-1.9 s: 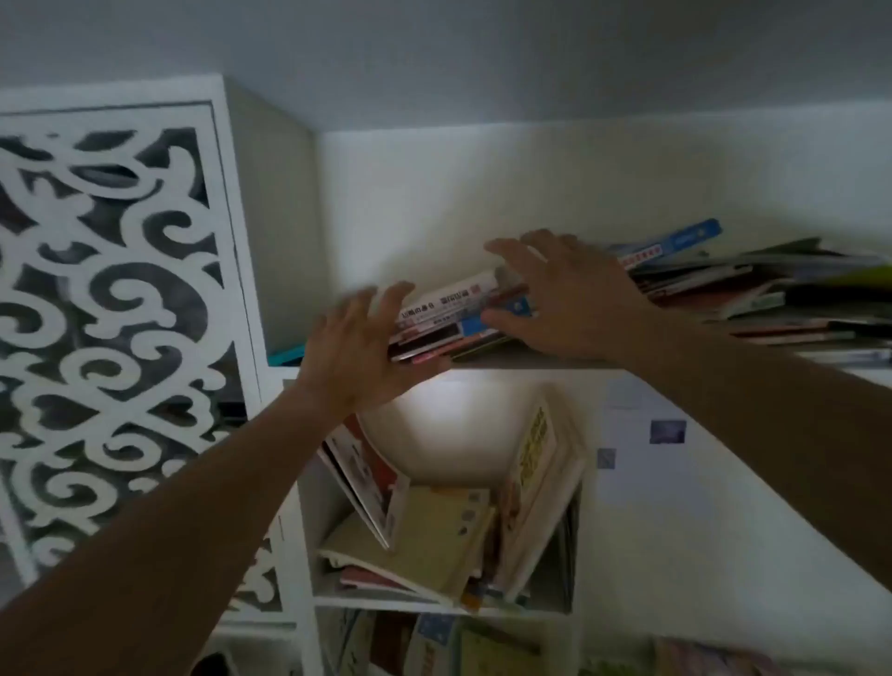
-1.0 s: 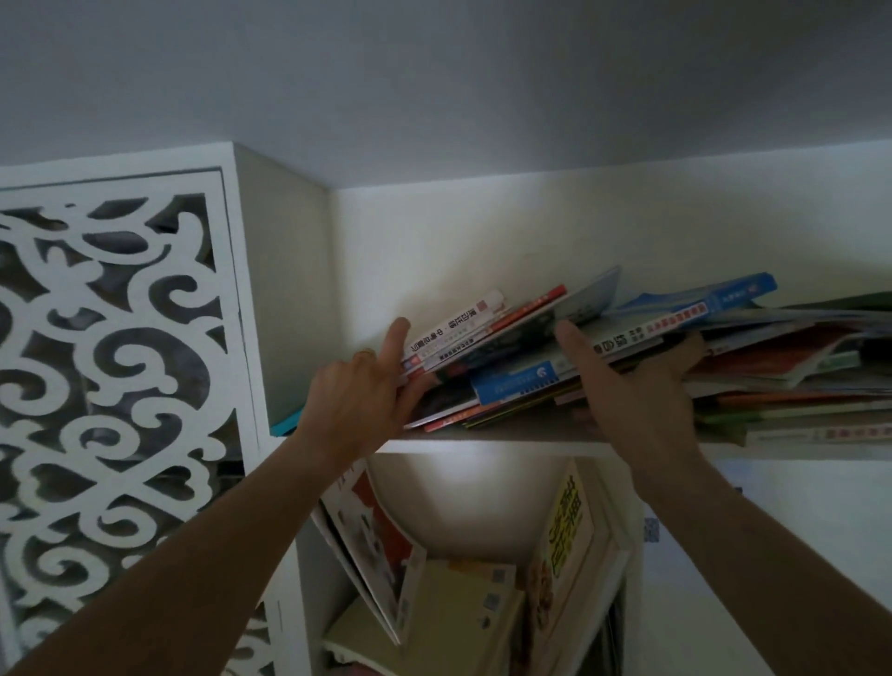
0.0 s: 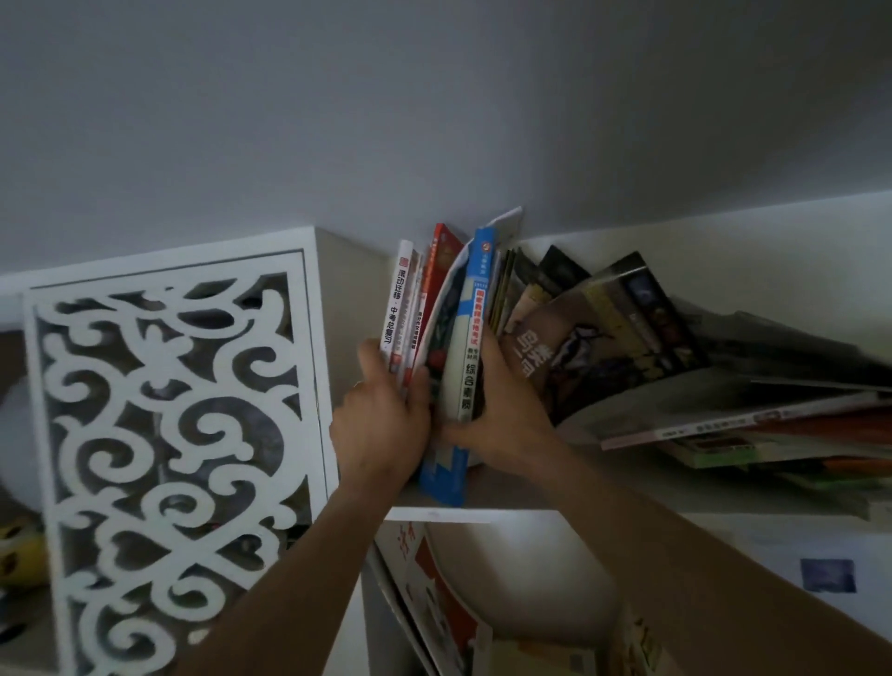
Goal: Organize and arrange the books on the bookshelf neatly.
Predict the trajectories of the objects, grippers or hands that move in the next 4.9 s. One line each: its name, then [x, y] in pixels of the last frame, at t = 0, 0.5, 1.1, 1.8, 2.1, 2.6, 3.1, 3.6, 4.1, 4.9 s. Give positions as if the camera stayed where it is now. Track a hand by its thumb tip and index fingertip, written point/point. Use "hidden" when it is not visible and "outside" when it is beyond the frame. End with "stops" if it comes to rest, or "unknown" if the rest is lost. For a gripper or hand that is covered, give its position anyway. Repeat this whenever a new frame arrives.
blue and white textbook: [466, 362] [496, 386] [488, 371] [425, 372] [407, 368] [397, 342] [392, 368] [392, 370] [369, 357] [200, 467]
white and teal workbook: [390, 328] [404, 337] [427, 348] [347, 358] [349, 357] [344, 326] [337, 329] [341, 352] [341, 352] [355, 363]
bunch of thin red, white and cream books: [425, 321] [457, 327] [474, 332] [359, 363] [347, 360] [310, 305] [296, 314] [321, 349] [321, 349] [333, 372]
bunch of dark magazines: [592, 334] [607, 361] [539, 333] [455, 348] [426, 335] [433, 347] [429, 359] [432, 374] [432, 378] [415, 350]
left hand: [422, 366]/[389, 356] [427, 382]/[403, 358] [455, 384]/[425, 379] [407, 453]/[361, 398] [410, 430]/[381, 408] [410, 403]/[391, 353] [404, 416]/[381, 368] [421, 408]/[384, 378] [399, 395]/[357, 359] [229, 529]/[192, 479]
right hand: [421, 426]/[470, 304] [431, 410]/[562, 384] [449, 383]/[516, 334] [404, 410]/[444, 334] [396, 395]/[424, 324] [422, 401]/[438, 362] [418, 402]/[436, 364] [425, 435]/[450, 403] [420, 432]/[445, 403] [353, 434]/[440, 363]

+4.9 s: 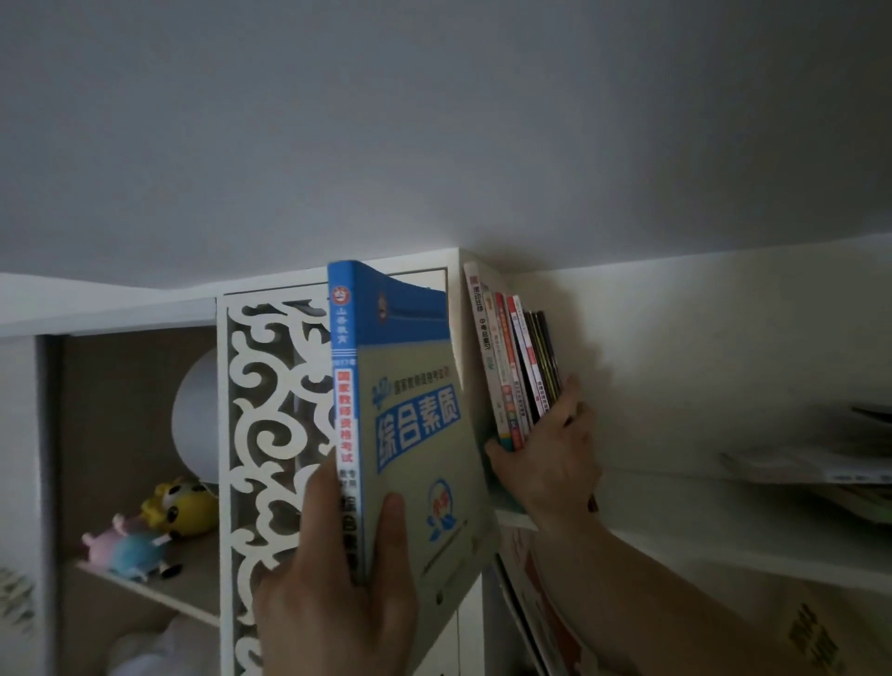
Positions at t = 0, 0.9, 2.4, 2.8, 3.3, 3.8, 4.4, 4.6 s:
blue and white textbook: [404, 453] [521, 384] [487, 377] [487, 382] [480, 383] [429, 433] [600, 419] [582, 369]
white and teal workbook: [491, 374] [611, 376] [499, 368] [501, 380] [511, 381] stops
bunch of thin red, white and cream books: [519, 383] [664, 356] [535, 381] [538, 394] [548, 376] [548, 382] [694, 378] [695, 383]
bunch of dark magazines: [546, 365] [681, 350] [566, 384] [565, 385] [570, 362] [562, 367] [713, 349] [716, 355]
left hand: [424, 509]/[392, 463] [523, 408]/[496, 379] [506, 393]/[499, 363] [511, 413]/[497, 368] [501, 408]/[479, 381] [425, 488]/[377, 432] [585, 450]/[541, 392] [582, 401]/[538, 356]
right hand: [483, 439]/[569, 379] [594, 445]/[675, 400] [521, 433]/[569, 405] [521, 436]/[571, 407] [537, 437]/[576, 411] [534, 439]/[578, 417] [666, 432]/[706, 410] [667, 442]/[712, 421]

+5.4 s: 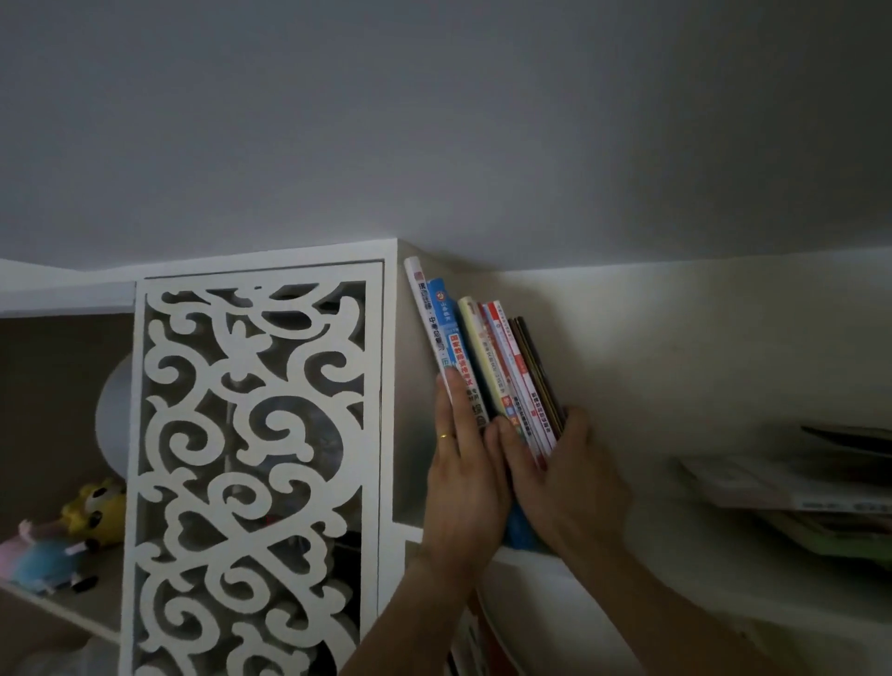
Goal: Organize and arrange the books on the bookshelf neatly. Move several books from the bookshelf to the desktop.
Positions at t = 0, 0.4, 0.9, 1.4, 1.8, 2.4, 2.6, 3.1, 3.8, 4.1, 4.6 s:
white and teal workbook: [442, 355] [431, 393] stops
bunch of thin red, white and cream books: [513, 390] [520, 417] [673, 513] stops
bunch of dark magazines: [538, 379] [545, 418] [636, 479] stops
left hand: [500, 428]/[454, 370] [514, 471]/[486, 404] outside outside outside outside outside outside outside outside unknown
right hand: [503, 427]/[549, 418] [569, 490]/[599, 445] outside outside outside outside outside outside outside unknown

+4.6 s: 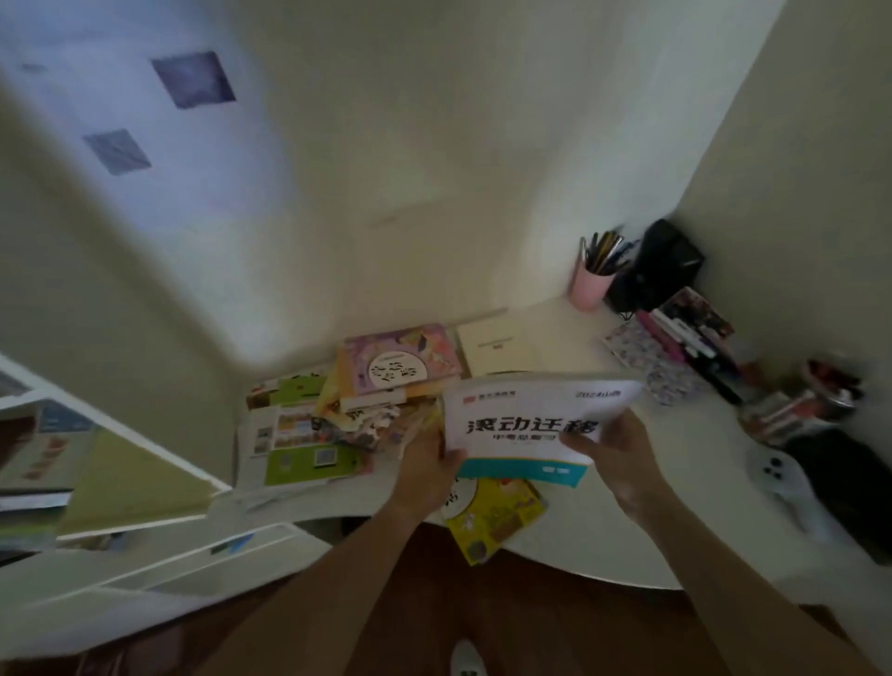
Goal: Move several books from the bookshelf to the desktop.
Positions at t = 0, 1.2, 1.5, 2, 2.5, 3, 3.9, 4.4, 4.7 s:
pair of workbooks, white-teal and yellow: [530, 429] [278, 330] outside outside hidden hidden hidden hidden hidden
left hand: [461, 447]/[464, 420] [254, 290]/[214, 223] outside unknown
right hand: [564, 438]/[570, 408] [329, 305]/[334, 278] outside outside unknown

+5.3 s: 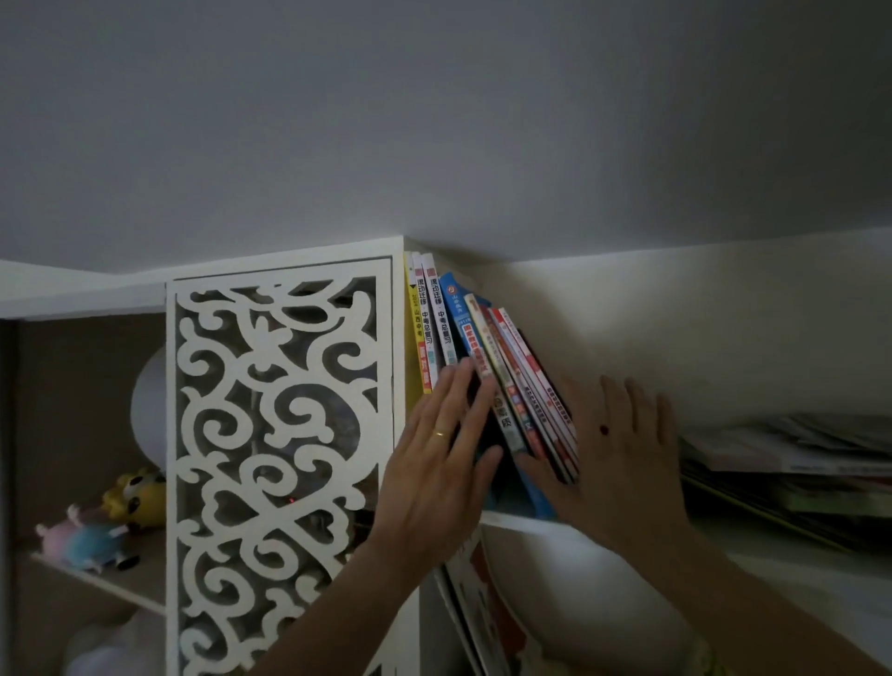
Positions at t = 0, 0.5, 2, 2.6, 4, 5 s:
white magazine with red title: [815, 432] [815, 432] outside [727, 300] [557, 375] [557, 374]
small stack of picture books with carp cover: hidden hidden outside [725, 377] [608, 390] [785, 337]
left hand: [493, 443]/[482, 377] [525, 456]/[501, 387] outside/[831, 415] [698, 374]/[672, 350] [620, 427]/[611, 415] [765, 365]/[727, 338]
right hand: [520, 449]/[577, 387] [559, 461]/[596, 419] outside [739, 349]/[736, 367] [636, 428]/[636, 414] [860, 337]/[887, 305]

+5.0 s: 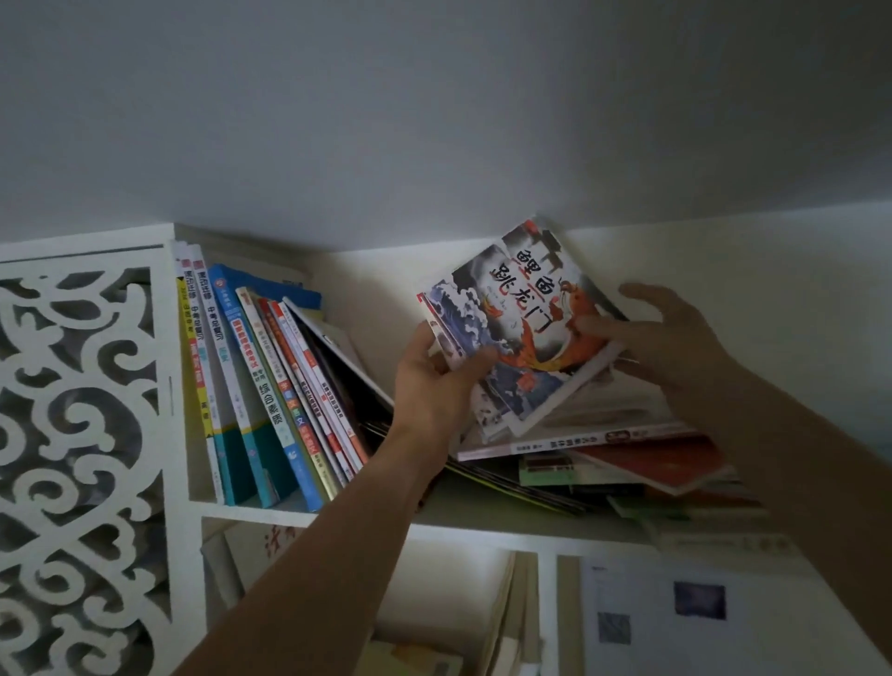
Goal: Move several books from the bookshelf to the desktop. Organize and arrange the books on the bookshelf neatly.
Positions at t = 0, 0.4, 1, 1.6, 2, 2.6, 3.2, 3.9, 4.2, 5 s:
small stack of picture books with carp cover: [523, 325] [564, 337] [552, 363] [784, 314] outside hidden hidden hidden hidden hidden
colorful purple comic booklet: hidden hidden hidden hidden hidden hidden hidden [664, 428] [753, 376] [833, 314]
left hand: [495, 351]/[474, 327] [529, 353]/[500, 333] [545, 386]/[494, 348] [741, 355]/[684, 304] outside outside outside [591, 461]/[571, 395] [573, 424]/[567, 423] [621, 419]/[579, 399]
right hand: [576, 323]/[612, 294] [621, 374]/[646, 375] [589, 384]/[580, 374] [884, 365]/[872, 305] outside unknown

